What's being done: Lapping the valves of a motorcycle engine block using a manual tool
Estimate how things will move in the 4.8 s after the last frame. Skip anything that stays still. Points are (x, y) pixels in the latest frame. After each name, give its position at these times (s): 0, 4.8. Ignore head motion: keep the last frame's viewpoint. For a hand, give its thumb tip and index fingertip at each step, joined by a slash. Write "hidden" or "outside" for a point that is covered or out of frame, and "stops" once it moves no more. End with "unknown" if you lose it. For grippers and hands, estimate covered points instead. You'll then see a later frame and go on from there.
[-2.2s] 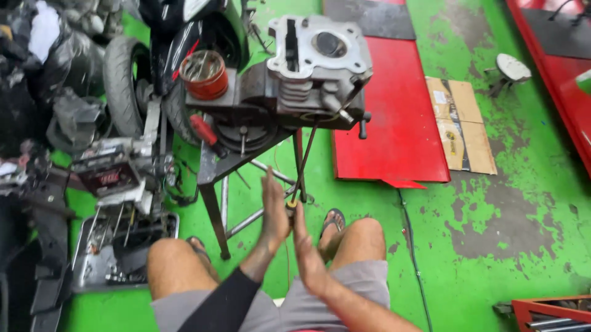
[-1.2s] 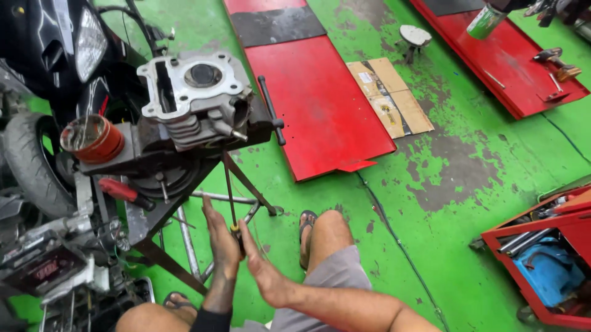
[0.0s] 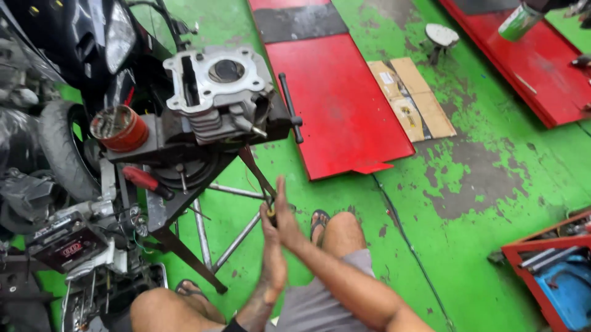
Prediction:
screwdriver-like lapping tool with black and yellow handle: (267, 197) (257, 189)
left hand: (265, 225)/(255, 201) (239, 205)/(225, 189)
right hand: (277, 202)/(278, 180) (281, 229)/(260, 211)

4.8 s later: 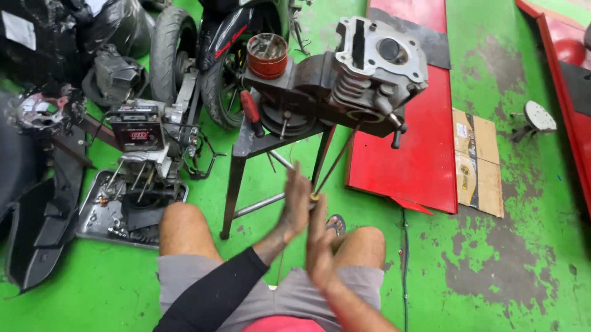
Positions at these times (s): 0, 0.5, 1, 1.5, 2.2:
screwdriver-like lapping tool with black and yellow handle: (326, 177) (341, 178) (324, 175) (342, 173) (339, 166)
left hand: (305, 183)/(296, 162) (328, 206)/(322, 183) (306, 179)/(300, 160) (320, 202)/(324, 172) (312, 188)/(307, 167)
right hand: (327, 223)/(319, 198) (341, 188)/(346, 167) (330, 217)/(322, 186) (354, 193)/(337, 175) (349, 197)/(326, 185)

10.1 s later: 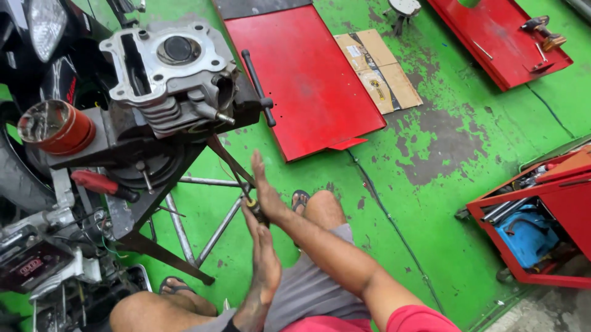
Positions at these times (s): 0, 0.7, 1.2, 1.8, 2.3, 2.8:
screwdriver-like lapping tool with black and yellow handle: (243, 188) (239, 187) (235, 189) (240, 181) (241, 176) (223, 198)
left hand: (250, 226)/(239, 202) (253, 218)/(239, 199) (235, 220)/(232, 197) (248, 225)/(239, 198) (236, 225)/(231, 193) (216, 216)/(211, 190)
right hand: (257, 177)/(252, 157) (254, 183)/(248, 166) (233, 214)/(246, 175) (256, 190)/(244, 175) (259, 171)/(239, 162) (250, 227)/(232, 202)

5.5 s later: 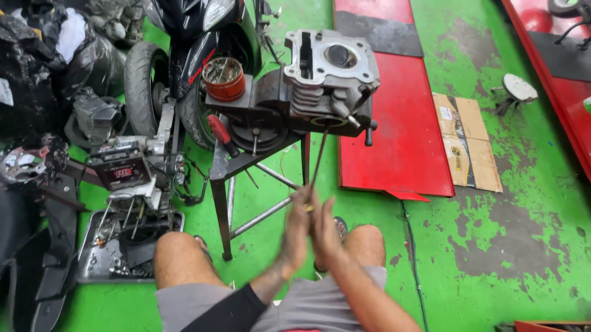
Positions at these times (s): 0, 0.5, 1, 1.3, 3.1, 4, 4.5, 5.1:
left hand: (301, 208)/(302, 185) (309, 221)/(306, 198) (285, 196)/(283, 176) (302, 217)/(298, 194) (316, 231)/(310, 203) (312, 225)/(313, 198) (296, 215)/(287, 190) (288, 205)/(282, 183)
right hand: (339, 205)/(318, 184) (337, 189)/(332, 170) (322, 217)/(302, 195) (330, 203)/(322, 184) (348, 193)/(334, 171) (334, 185)/(311, 167) (332, 195)/(318, 172) (334, 197)/(314, 179)

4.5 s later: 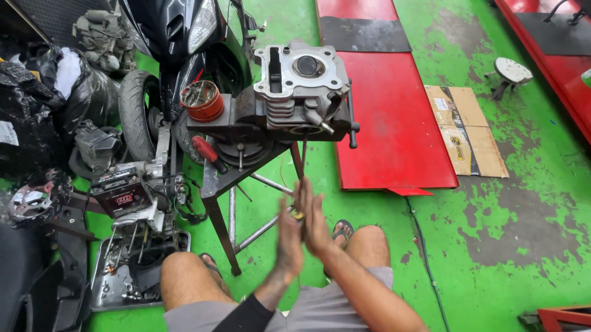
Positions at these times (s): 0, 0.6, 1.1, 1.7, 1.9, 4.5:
left hand: (288, 219)/(279, 195) (280, 210)/(274, 189) (306, 234)/(301, 210) (277, 210)/(276, 192) (307, 233)/(299, 212) (297, 233)/(293, 210)
right hand: (322, 196)/(308, 174) (325, 198)/(306, 182) (331, 187)/(324, 170) (310, 211)/(300, 191) (328, 183)/(318, 169) (332, 207)/(307, 193)

